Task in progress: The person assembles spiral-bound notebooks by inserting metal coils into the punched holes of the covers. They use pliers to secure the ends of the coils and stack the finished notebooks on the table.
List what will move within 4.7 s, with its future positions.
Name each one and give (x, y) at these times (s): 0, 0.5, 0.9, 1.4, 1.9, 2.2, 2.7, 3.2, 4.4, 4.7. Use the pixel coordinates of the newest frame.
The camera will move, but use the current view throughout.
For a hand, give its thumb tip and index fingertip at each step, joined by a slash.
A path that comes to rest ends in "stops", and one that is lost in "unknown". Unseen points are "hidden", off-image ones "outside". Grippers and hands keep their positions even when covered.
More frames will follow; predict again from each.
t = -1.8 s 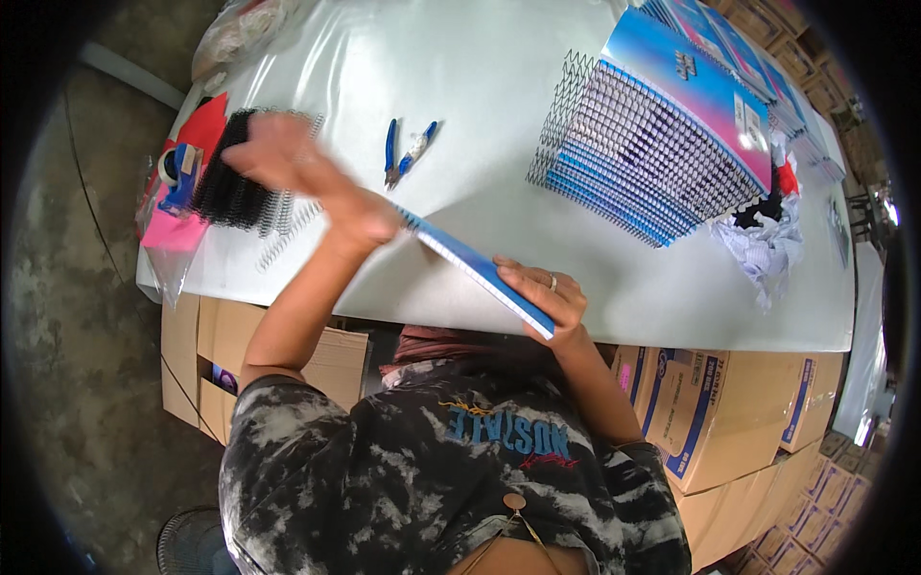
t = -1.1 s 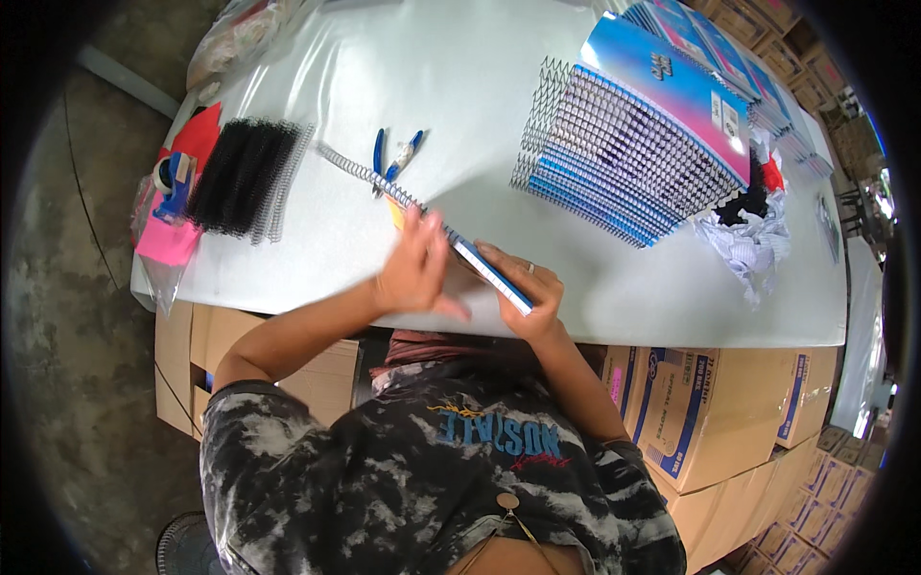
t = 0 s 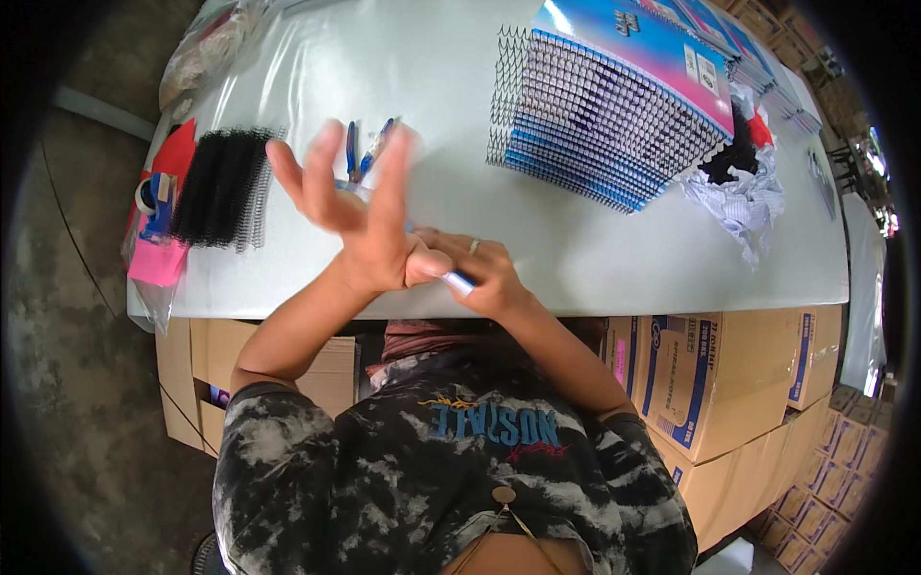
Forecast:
blue and pink Glam Girl notebook: (417, 241) (380, 234) (381, 261) (398, 245) outside (645, 36) (651, 40) (639, 36) stops
black spiral coil: (410, 227) (391, 203) (411, 188) (442, 200) (623, 16) (618, 65) (630, 74) (625, 66) stops
left hand: (456, 302)/(437, 196) (356, 273)/(354, 215) (347, 198)/(355, 182) (353, 194)/(352, 191) outside (550, 4)/outside (540, 6)/(530, 28) (424, 141)/(431, 146) (334, 321)/(323, 314) (325, 303)/(311, 294)
right hand: (438, 276)/(432, 233) (360, 315)/(342, 188) (380, 201)/(382, 185) (384, 207)/(392, 192) (771, 78)/(795, 81) (713, 109)/(730, 112) (729, 126)/(734, 109) (632, 197)/(639, 166) (340, 314)/(338, 309) (332, 307)/(326, 296)

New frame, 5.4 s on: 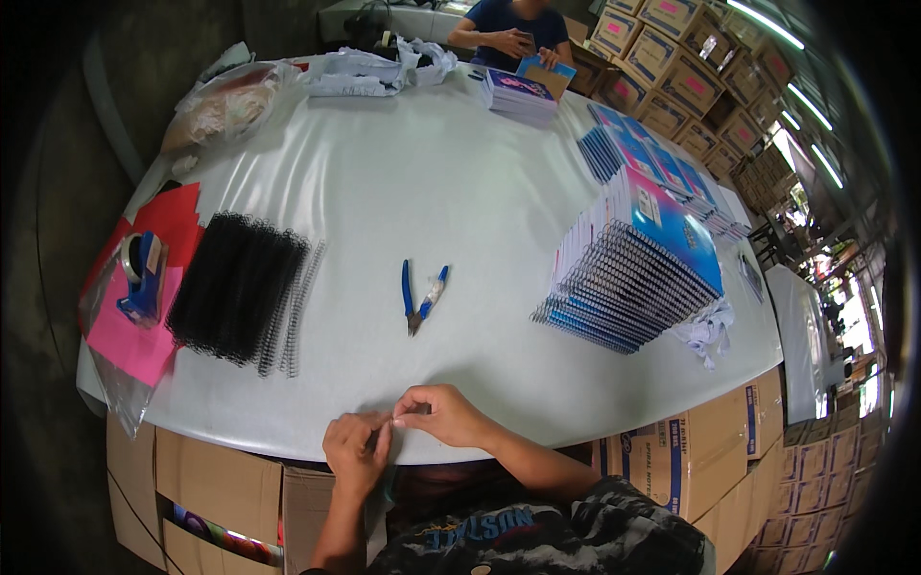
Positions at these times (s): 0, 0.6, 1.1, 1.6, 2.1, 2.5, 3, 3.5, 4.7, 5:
left hand: (385, 424)/(384, 419) (381, 420)/(379, 416) (379, 421)/(378, 418) (380, 424)/(370, 424) (398, 432)/(387, 419) (392, 420)/(380, 405) (296, 442)/(270, 436) (227, 507)/(229, 513) (186, 452)/(185, 446) (196, 484)/(197, 473)
right hand: (398, 420)/(400, 417) (391, 417)/(391, 408) (389, 422)/(378, 401) (390, 427)/(386, 419) (396, 432)/(396, 420) (388, 429)/(391, 415) (391, 443)/(400, 433) (382, 459)/(379, 444) (238, 482)/(216, 481) (240, 480)/(221, 480)

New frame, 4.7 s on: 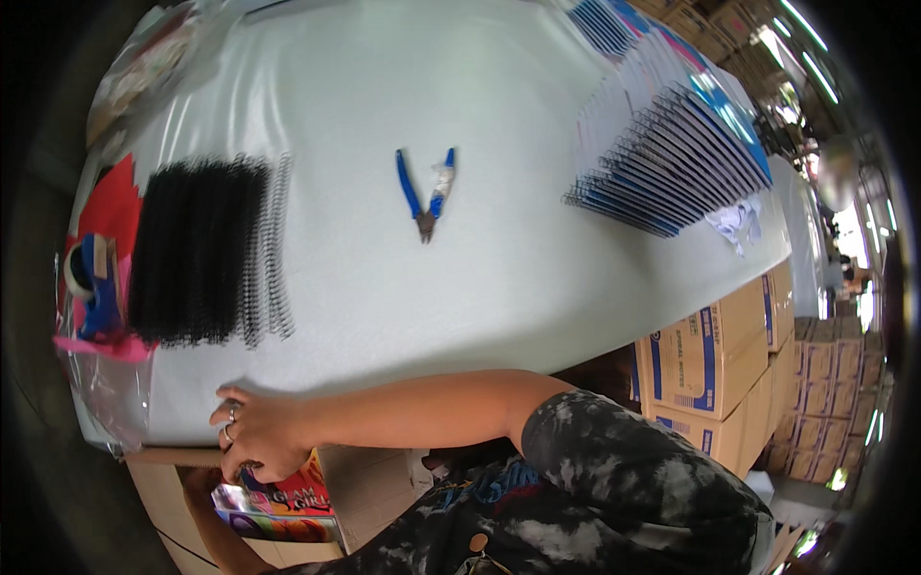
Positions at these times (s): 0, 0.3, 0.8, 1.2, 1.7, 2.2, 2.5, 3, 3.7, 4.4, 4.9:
brown cardboard box: (273, 510) (273, 513) (275, 524) (291, 533) (306, 554) (276, 551) (284, 511) stops
stack of unbound Glam Girl notebooks: (273, 496) (273, 496) (256, 493) (260, 504) outside (403, 415) (469, 307) (494, 292) (491, 318) (518, 328) (474, 172)
stack of unbound Glam Girl notebooks: hidden hidden hidden hidden hidden hidden hidden hidden hidden (295, 523) (224, 533)
left hand: (205, 442)/(203, 435) (224, 474)/(222, 461) (224, 476)/(218, 465) (223, 478)/(212, 467) outside (354, 387)/(354, 364) (190, 514)/(175, 505) (219, 458)/(216, 463) (214, 450)/(206, 459) (218, 474)/(209, 486) (212, 518)/(208, 540)
right hand: (261, 476)/(238, 483) (262, 473)/(243, 480) (262, 464)/(239, 470) (259, 470)/(236, 472) (258, 486)/(216, 458) (426, 359)/(407, 276) (508, 282)/(495, 257) (529, 273)/(506, 250) (523, 289)/(494, 252) (513, 285)/(486, 254) (487, 140)/(471, 138)

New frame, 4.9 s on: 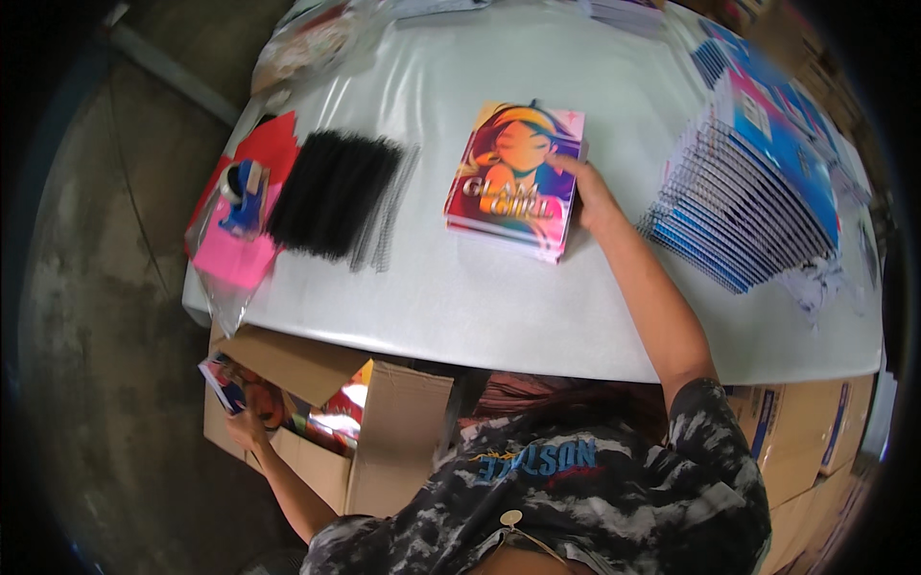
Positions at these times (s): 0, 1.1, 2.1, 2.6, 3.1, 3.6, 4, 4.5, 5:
stack of unbound Glam Girl notebooks: (518, 175) (528, 229) (515, 207) (515, 208) (568, 191) (573, 202) stops
stack of unbound Glam Girl notebooks: (252, 395) (334, 308) (496, 141) (501, 144) (553, 143) (560, 129) stops
Glam Girl notebook with illustrated cover: hidden hidden (499, 130) (510, 132) (558, 132) (549, 163) (550, 276) (583, 275) (584, 270)
left hand: (250, 387)/(237, 404) (354, 325)/(396, 310) (459, 108)/(447, 147) (455, 133)/(472, 144) (516, 110)/(526, 128) (491, 205)/(513, 174) (475, 292)/(472, 261) (515, 281)/(525, 252) (512, 265)/(523, 235)
right hand: (553, 156)/(547, 155) (571, 203)/(567, 196) (562, 199)/(578, 151) (500, 228)/(577, 168) (487, 251)/(572, 202) (514, 230)/(580, 192) (599, 316)/(605, 288) (626, 292)/(629, 257) (627, 282)/(628, 247)

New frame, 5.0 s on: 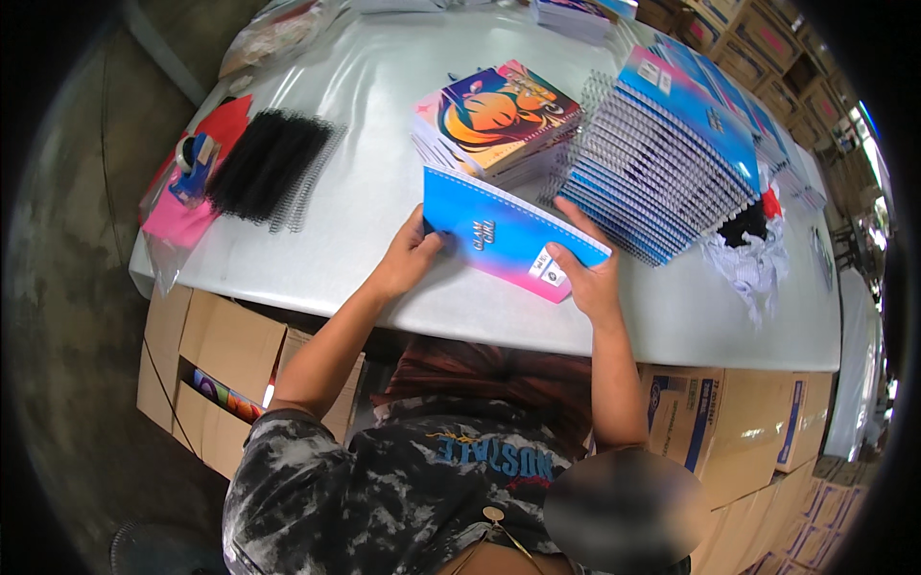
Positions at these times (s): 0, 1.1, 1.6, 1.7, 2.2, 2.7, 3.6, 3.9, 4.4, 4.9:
black spiral coil: hidden hidden hidden hidden (314, 183) (347, 188) (413, 281) (360, 183) (374, 206) (366, 214)
left hand: (439, 236)/(450, 208) (423, 221)/(420, 186) (438, 223)/(443, 202) (428, 219)/(434, 200) (327, 176)/(316, 173) (400, 183)/(405, 201) (445, 286)/(456, 269) (419, 182)/(417, 195) (421, 161)/(416, 193) (419, 155)/(411, 190)
right hand: (549, 243)/(550, 210) (547, 258)/(544, 235) (545, 227)/(542, 210) (545, 228)/(543, 212) (543, 254)/(539, 232) (556, 251)/(553, 226) (565, 248)/(564, 224) (565, 249)/(565, 225) (561, 249)/(560, 225) (558, 256)/(553, 233)

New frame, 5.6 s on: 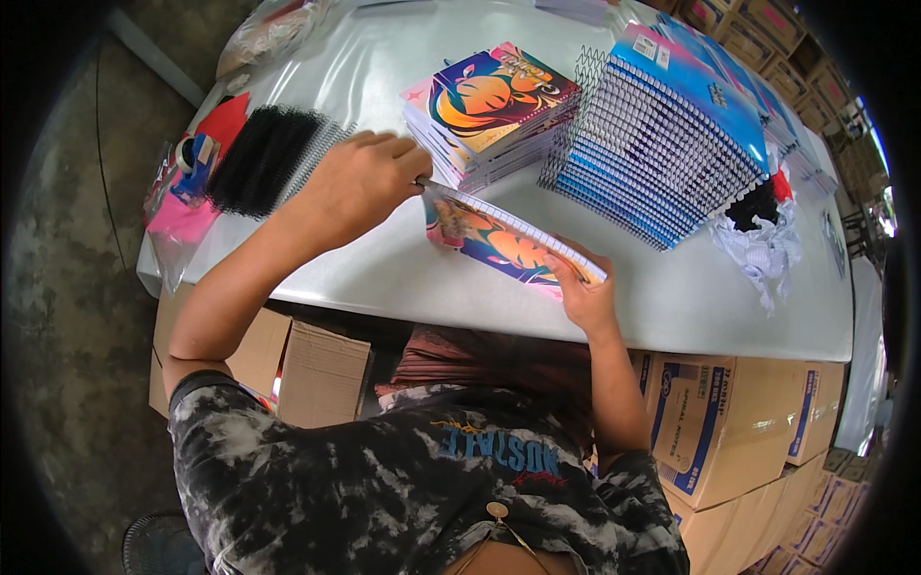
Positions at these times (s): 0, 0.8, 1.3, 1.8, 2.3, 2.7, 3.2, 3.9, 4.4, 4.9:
Glam Girl notebook with illustrated cover: (507, 241) (479, 272) (468, 278) (436, 298) (453, 237) (456, 278) (462, 288) (446, 282) (471, 247) (459, 253)
black spiral coil: (420, 181) (354, 202) (340, 199) (310, 226) (362, 186) (342, 230) (360, 223) (339, 210) (364, 160) (371, 187)
left hand: (408, 196)/(415, 172) (426, 315)/(399, 234) (433, 302)/(403, 230) (418, 182)/(397, 120) (399, 61)/outside (430, 284)/(389, 182) (453, 341)/(414, 237) (463, 189)/(455, 143) (495, 158)/(468, 149) (446, 306)/(417, 186)
right hand: (546, 260)/(542, 237) (506, 296)/(503, 267) (492, 294)/(487, 265) (470, 305)/(455, 280) (500, 259)/(491, 233) (488, 278)/(477, 251) (477, 289)/(471, 258) (468, 296)/(445, 277) (495, 249)/(489, 229) (486, 266)/(474, 233)

